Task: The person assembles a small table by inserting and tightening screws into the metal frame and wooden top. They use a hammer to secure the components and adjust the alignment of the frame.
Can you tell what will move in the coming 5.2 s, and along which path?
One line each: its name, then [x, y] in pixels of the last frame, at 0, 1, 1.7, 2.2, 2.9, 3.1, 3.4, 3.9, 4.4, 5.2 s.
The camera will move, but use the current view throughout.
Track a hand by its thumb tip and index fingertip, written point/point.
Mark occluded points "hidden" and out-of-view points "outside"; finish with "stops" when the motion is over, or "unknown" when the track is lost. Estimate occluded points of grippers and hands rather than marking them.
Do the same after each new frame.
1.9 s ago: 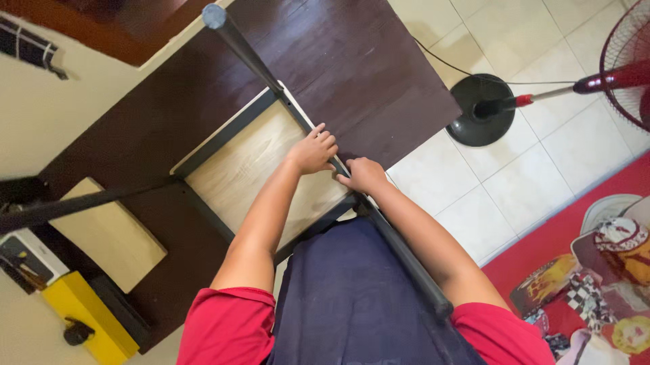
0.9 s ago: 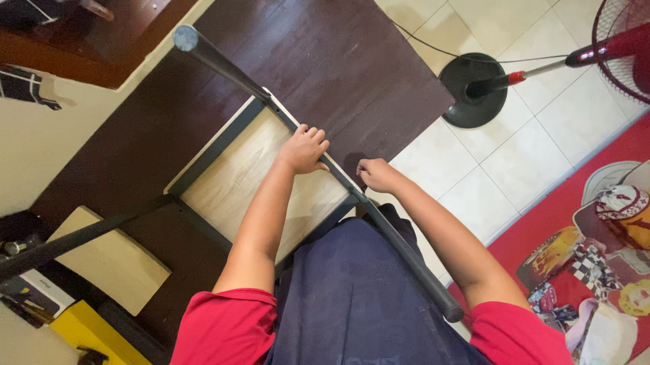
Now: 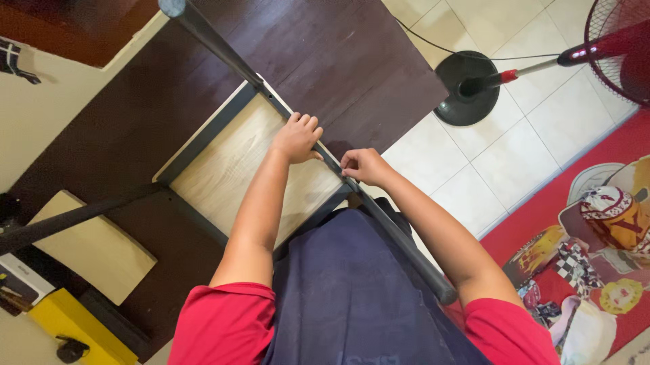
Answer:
right hand: [344, 173]/[344, 169] [341, 181]/[340, 174] [346, 177]/[350, 175] [342, 179]/[355, 180] [356, 179]/[360, 176] [349, 179]/[353, 174] [346, 190]/[344, 183] [333, 173]/[343, 175] [346, 169]/[350, 164] [343, 182]/[345, 176]

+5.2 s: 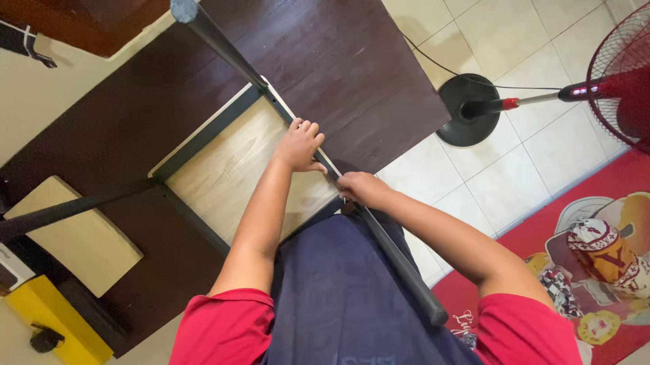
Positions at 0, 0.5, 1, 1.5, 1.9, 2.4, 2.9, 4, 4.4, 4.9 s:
right hand: [341, 196]/[343, 190] [331, 200]/[340, 193] [346, 180]/[350, 176] [344, 188]/[348, 181] [343, 198]/[346, 192] [344, 196]/[345, 192] [351, 181]/[354, 178] [336, 197]/[344, 190] [330, 188]/[327, 181] [330, 166]/[333, 159]

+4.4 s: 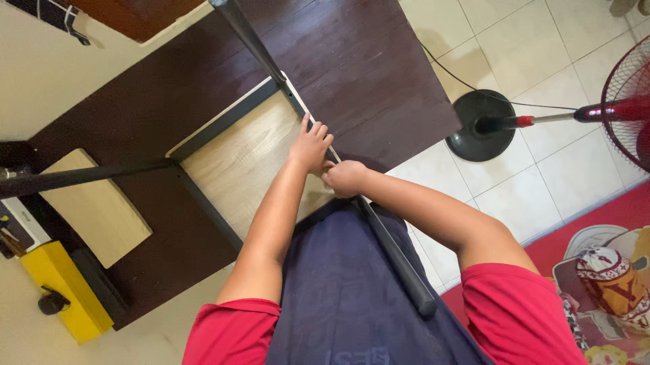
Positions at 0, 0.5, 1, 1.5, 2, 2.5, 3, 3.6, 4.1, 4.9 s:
left hand: [330, 168]/[327, 138] [333, 170]/[327, 137] [335, 170]/[328, 136] [335, 169]/[327, 135] [336, 170]/[328, 135] [339, 169]/[339, 150] [348, 183]/[346, 177] [340, 181]/[344, 158] [342, 183]/[342, 154] [339, 183]/[341, 151]
right hand: [339, 191]/[336, 184] [340, 169]/[344, 163] [351, 172]/[350, 169] [356, 181]/[352, 179] [357, 183]/[353, 178] [361, 184]/[358, 181] [362, 177]/[355, 175] [353, 185]/[355, 181] [357, 183]/[356, 180] [352, 179]/[348, 180]

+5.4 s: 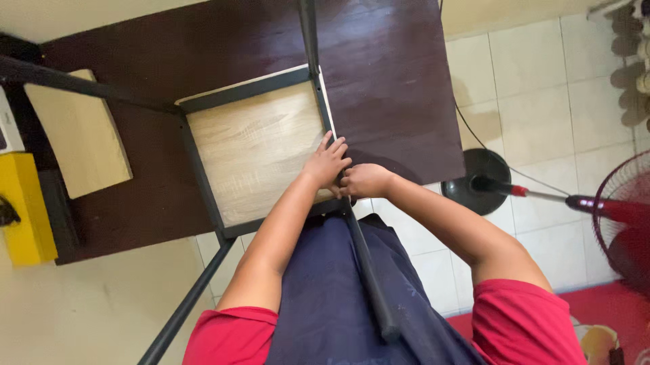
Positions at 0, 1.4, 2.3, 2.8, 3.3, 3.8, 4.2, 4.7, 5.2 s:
small metal hex key: hidden [343, 206] [149, 238] [128, 211] [76, 172] hidden hidden hidden hidden
small dark screw: hidden hidden hidden [51, 164] [58, 162] [65, 160] [63, 151] [82, 156] [79, 173]
left hand: [335, 196]/[347, 160] [274, 243]/[270, 225] [160, 255]/[152, 245] [108, 235]/[103, 227] [56, 203]/[51, 193] [52, 199]/[50, 190] [52, 198]/[50, 188] [67, 180]/[68, 169] [63, 134]/[64, 120]
right hand: [353, 194]/[347, 194] [342, 209]/[345, 206] [154, 240]/[145, 238] [128, 207]/[123, 210] [67, 174]/[76, 171] [81, 161]/[78, 150] [76, 151]/[78, 147] [98, 152]/[100, 148] [97, 166]/[102, 159]

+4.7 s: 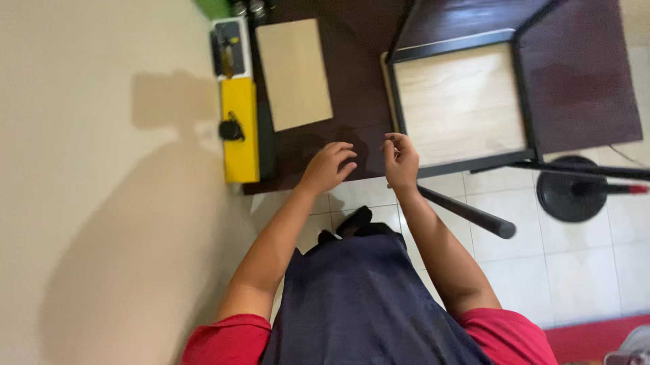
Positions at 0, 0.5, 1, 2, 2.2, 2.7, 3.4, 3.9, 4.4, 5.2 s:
small dark screw: [387, 144] [395, 160] [388, 133] hidden hidden hidden hidden hidden hidden hidden
left hand: [353, 166]/[352, 155] [365, 120]/[364, 108] [376, 78]/[373, 63] [362, 142]/[371, 120] [356, 145]/[374, 128] [353, 147]/[376, 126] stops
right hand: [389, 142]/[387, 139] [398, 156]/[399, 149] [386, 134]/[391, 129] [370, 168]/[379, 155] [367, 165]/[374, 153] [368, 167]/[376, 149] [377, 161]/[383, 151] [377, 162]/[370, 152] [371, 163]/[371, 159] [370, 168]/[367, 163]

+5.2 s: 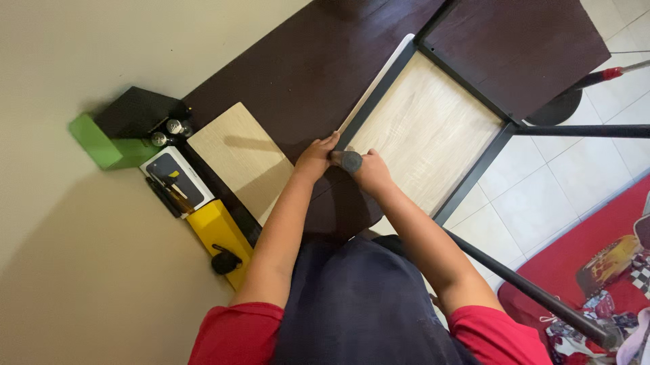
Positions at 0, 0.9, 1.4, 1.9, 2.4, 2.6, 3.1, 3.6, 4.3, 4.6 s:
right hand: [358, 172]/[353, 169] [341, 166]/[339, 159] [351, 168]/[351, 163] [340, 168]/[341, 158] [342, 170]/[341, 160] [343, 168]/[339, 162] [339, 171]/[343, 160] [335, 163]/[331, 160] [339, 164]/[341, 160] [337, 167]/[335, 162]

